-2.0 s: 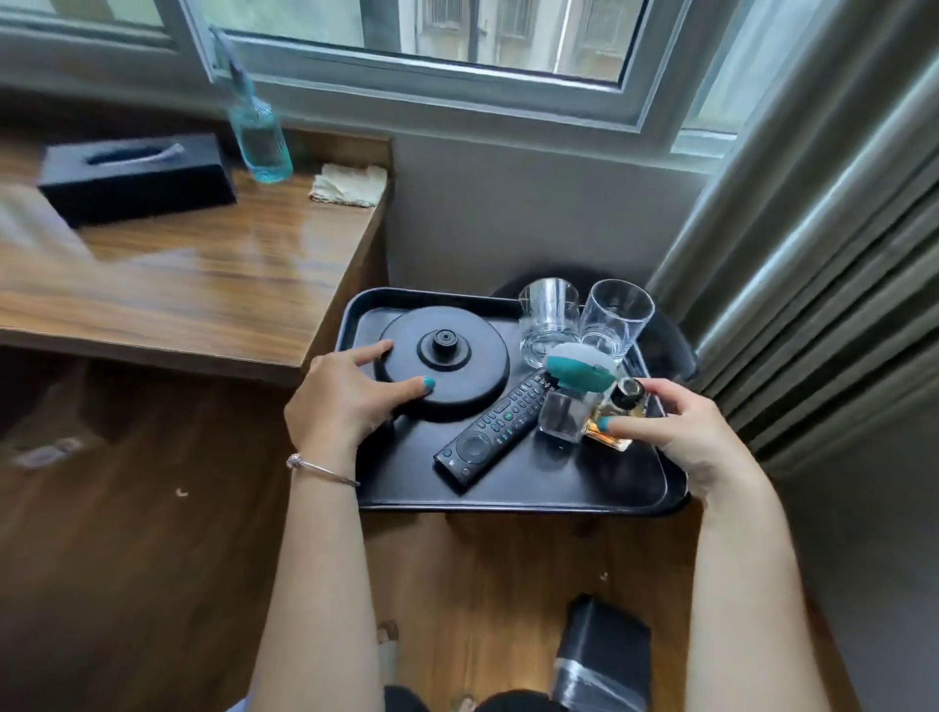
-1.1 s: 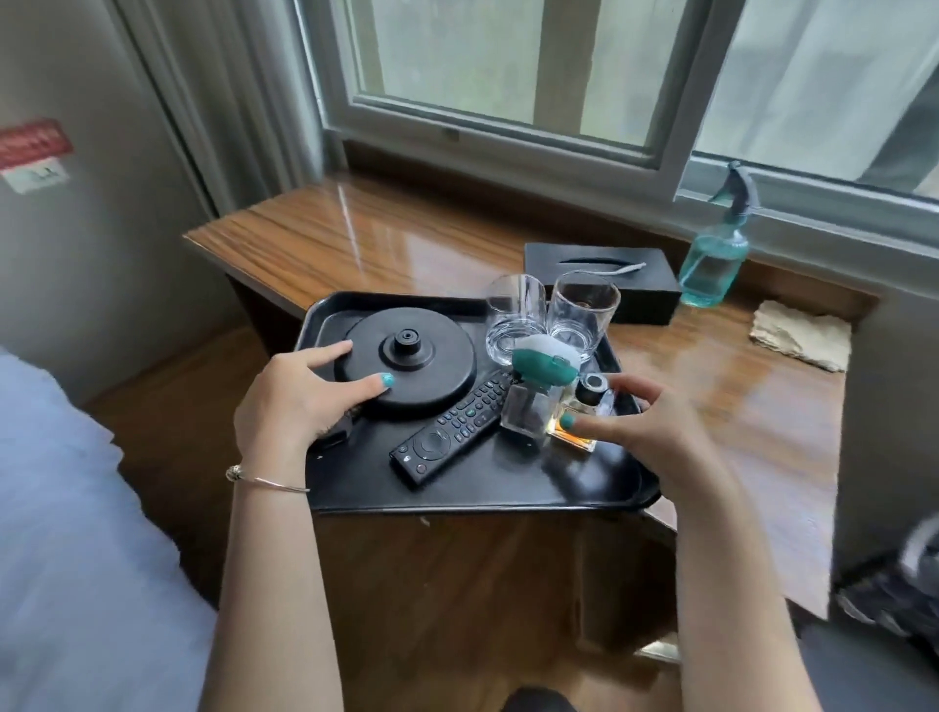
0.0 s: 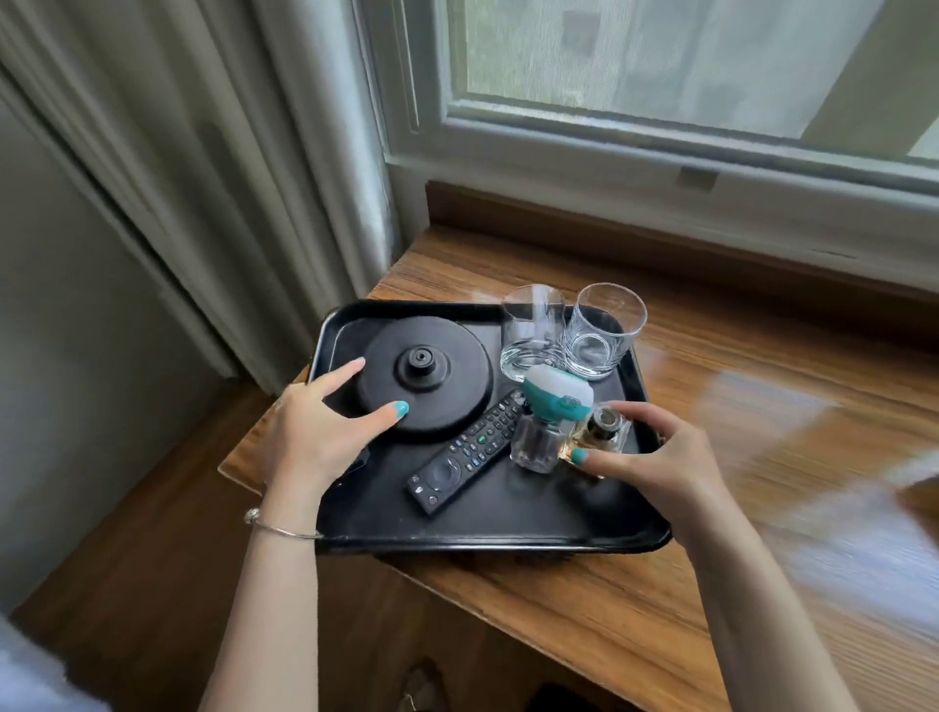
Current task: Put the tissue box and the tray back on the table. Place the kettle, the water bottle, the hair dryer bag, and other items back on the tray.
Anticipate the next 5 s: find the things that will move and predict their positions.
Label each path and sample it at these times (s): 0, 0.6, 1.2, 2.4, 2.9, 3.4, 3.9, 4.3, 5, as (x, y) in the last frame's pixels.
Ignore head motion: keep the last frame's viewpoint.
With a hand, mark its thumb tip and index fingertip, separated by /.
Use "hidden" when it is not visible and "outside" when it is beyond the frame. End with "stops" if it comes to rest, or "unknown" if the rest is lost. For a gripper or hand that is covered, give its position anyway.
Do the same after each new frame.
black plastic tray: (484, 433) (481, 327) (492, 325) outside stops
teal and white plug-in mosquito repeller: (552, 411) (527, 318) (536, 310) (548, 293) stops
small amber perfume bottle: (596, 440) (566, 354) (575, 345) (574, 334) stops
clear drinking glass: (531, 332) (512, 235) (517, 228) (522, 225) hidden hidden hidden hidden hidden
clear drinking glass: (603, 329) (595, 274) (604, 273) stops
left hand: (406, 404)/(366, 356) (426, 292)/(402, 257) (438, 280)/(418, 247) (509, 339)/(531, 306) outside outside unknown
right hand: (569, 465)/(595, 415) (531, 349)/(563, 321) (535, 342)/(570, 316) (553, 421)/(621, 419) outside unknown

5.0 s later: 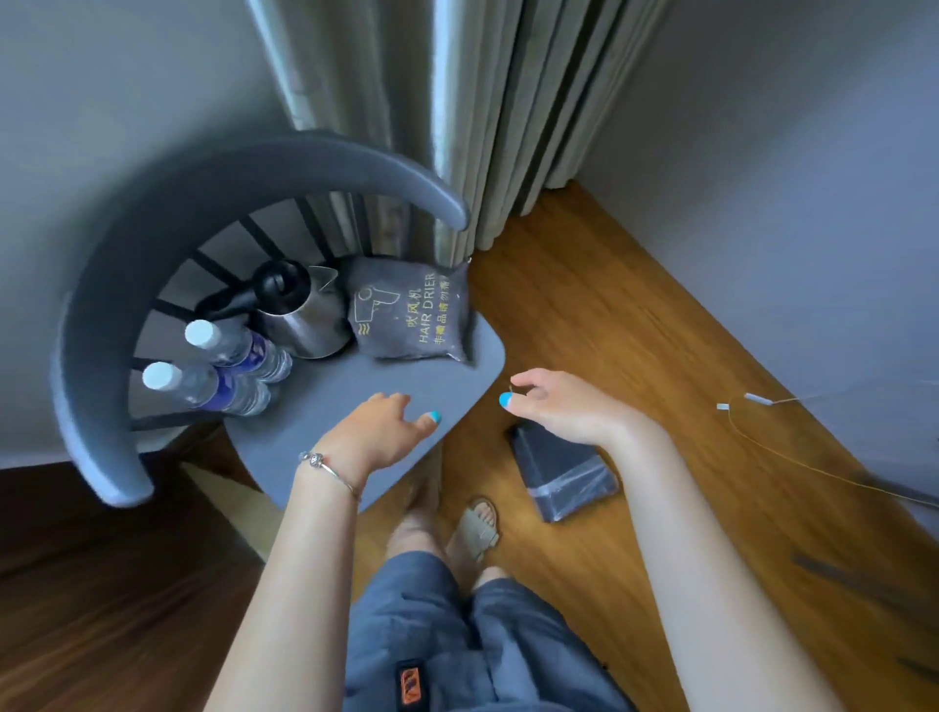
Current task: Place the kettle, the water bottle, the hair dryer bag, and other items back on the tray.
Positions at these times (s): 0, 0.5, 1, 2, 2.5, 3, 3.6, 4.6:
grey hair dryer bag: (411, 310) (415, 306) (422, 341) (105, 481) hidden outside outside outside
left hand: (433, 411)/(404, 393) (424, 328)/(378, 272) (437, 356)/(400, 334) (89, 542)/outside unknown
right hand: (504, 394)/(510, 376) (425, 318)/(459, 271) (450, 369)/(456, 309) (212, 491)/(42, 263) unknown

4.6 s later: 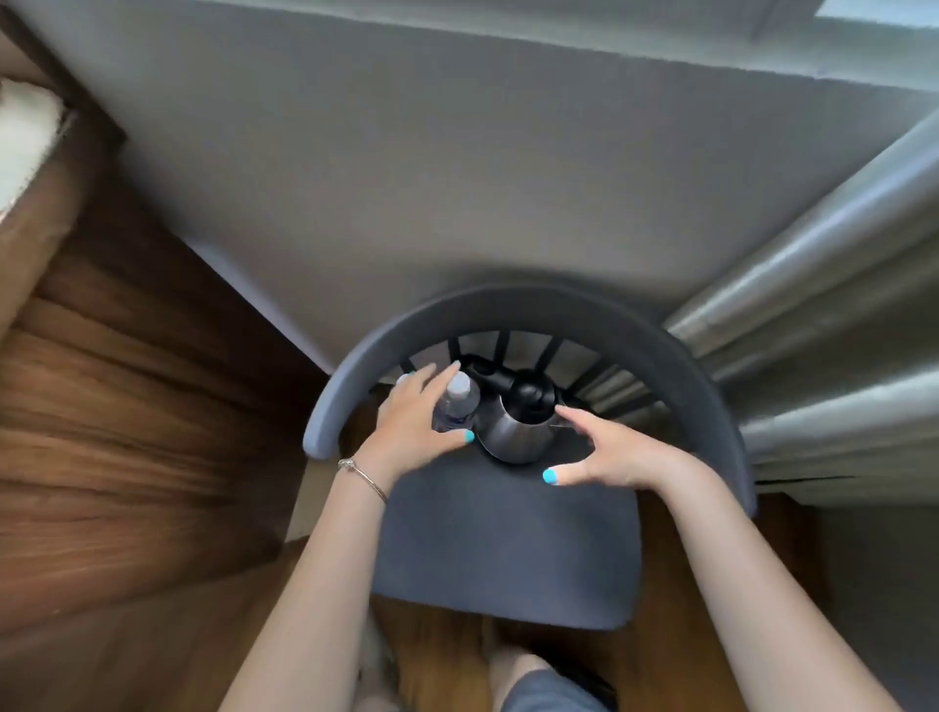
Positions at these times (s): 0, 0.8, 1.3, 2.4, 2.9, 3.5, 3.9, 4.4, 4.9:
water bottle with blue label: hidden (416, 404) (424, 424) outside hidden outside outside outside outside
water bottle with blue label: (458, 402) (461, 398) (464, 406) outside hidden hidden outside outside outside
left hand: (469, 432)/(454, 361) (436, 415)/(419, 376) (439, 441)/(426, 399) unknown
right hand: (544, 479)/(554, 405) (452, 420)/(454, 368) (464, 435)/(450, 389) unknown

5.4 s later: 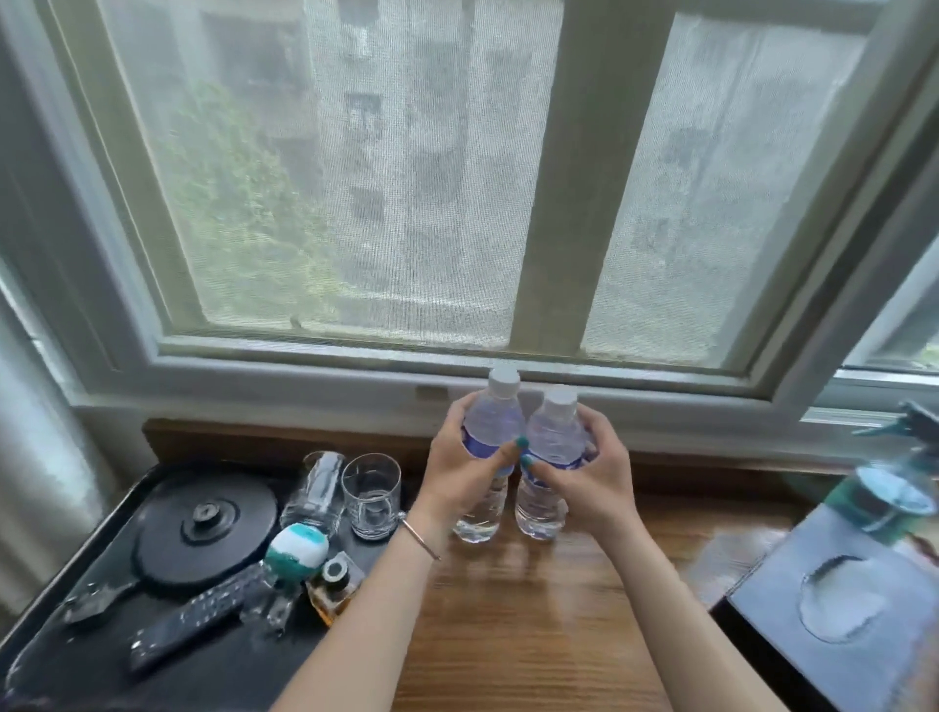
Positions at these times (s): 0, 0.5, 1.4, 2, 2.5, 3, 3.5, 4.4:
left hand: (526, 447)/(489, 402) (530, 468)/(504, 436) outside unknown
right hand: (519, 466)/(558, 410) (527, 485)/(578, 421) outside unknown

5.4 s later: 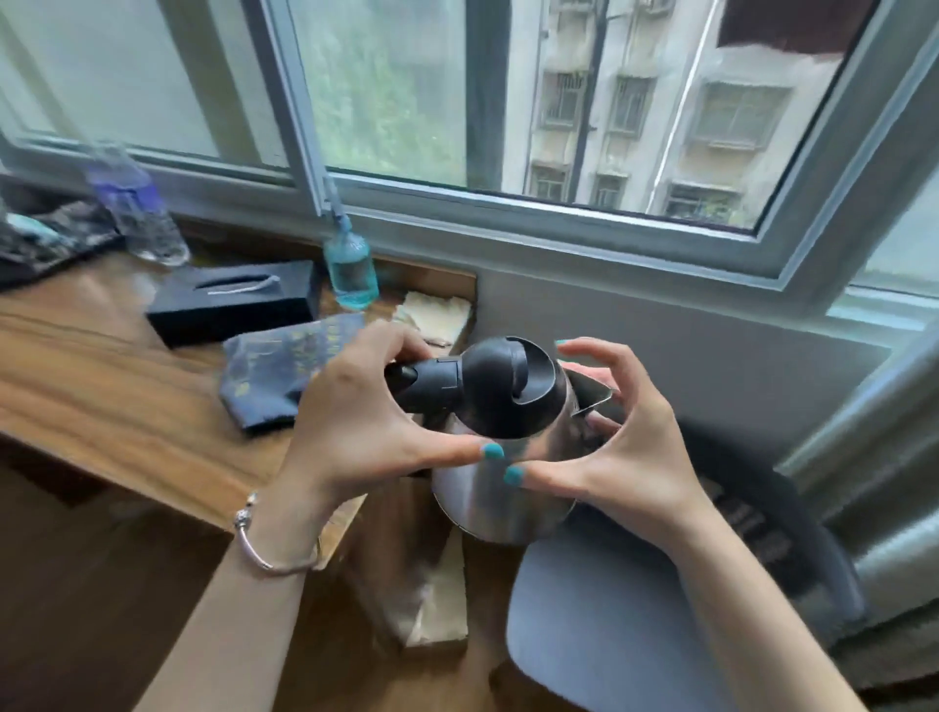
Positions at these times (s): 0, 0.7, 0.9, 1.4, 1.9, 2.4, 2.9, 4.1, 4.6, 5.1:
steel electric kettle: (506, 437) outside outside (82, 262) (126, 268) stops
teal and white plug-in mosquito repeller: (29, 229) (29, 229) (29, 229) (29, 229) (29, 229) (29, 229) (29, 229) (27, 286) (42, 316) (10, 295)
small amber perfume bottle: hidden (39, 253) (39, 253) (39, 253) (39, 253) (39, 253) (39, 253) outside (2, 328) outside
left hand: (494, 448)/(431, 370) outside outside (42, 234)/(48, 208) (45, 255)/(79, 234) outside outside outside/(2, 287) outside/(24, 299) outside
right hand: (515, 482)/(555, 359) outside outside (36, 251)/(91, 200) (75, 269)/(151, 267) outside/(17, 287) outside/(30, 254) outside outside/(17, 315) outside

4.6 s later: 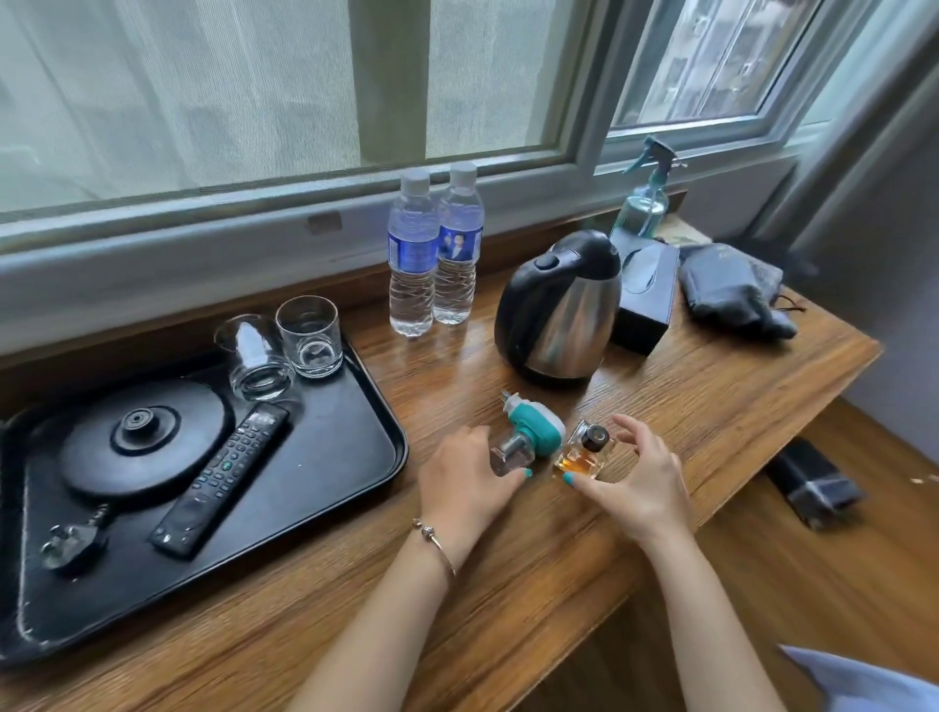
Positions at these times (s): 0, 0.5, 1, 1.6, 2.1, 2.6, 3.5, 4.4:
clear drinking glass: (254, 358) (254, 358) (254, 358) (252, 354) (223, 339) (219, 274) (232, 315) (207, 354)
left hand: (531, 465)/(494, 438) (463, 506)/(438, 474) (298, 474)/(269, 453) (263, 385)/(211, 315) (242, 382)/(210, 303) (206, 358)/(98, 203) (280, 392)/(203, 269) (238, 429)/(176, 388)
right hand: (567, 473)/(612, 414) (503, 481)/(520, 427) (323, 477)/(346, 433) (314, 374)/(337, 322) (321, 370)/(338, 316) (229, 352)/(260, 274) (251, 333)/(303, 247) (218, 365)/(232, 318)

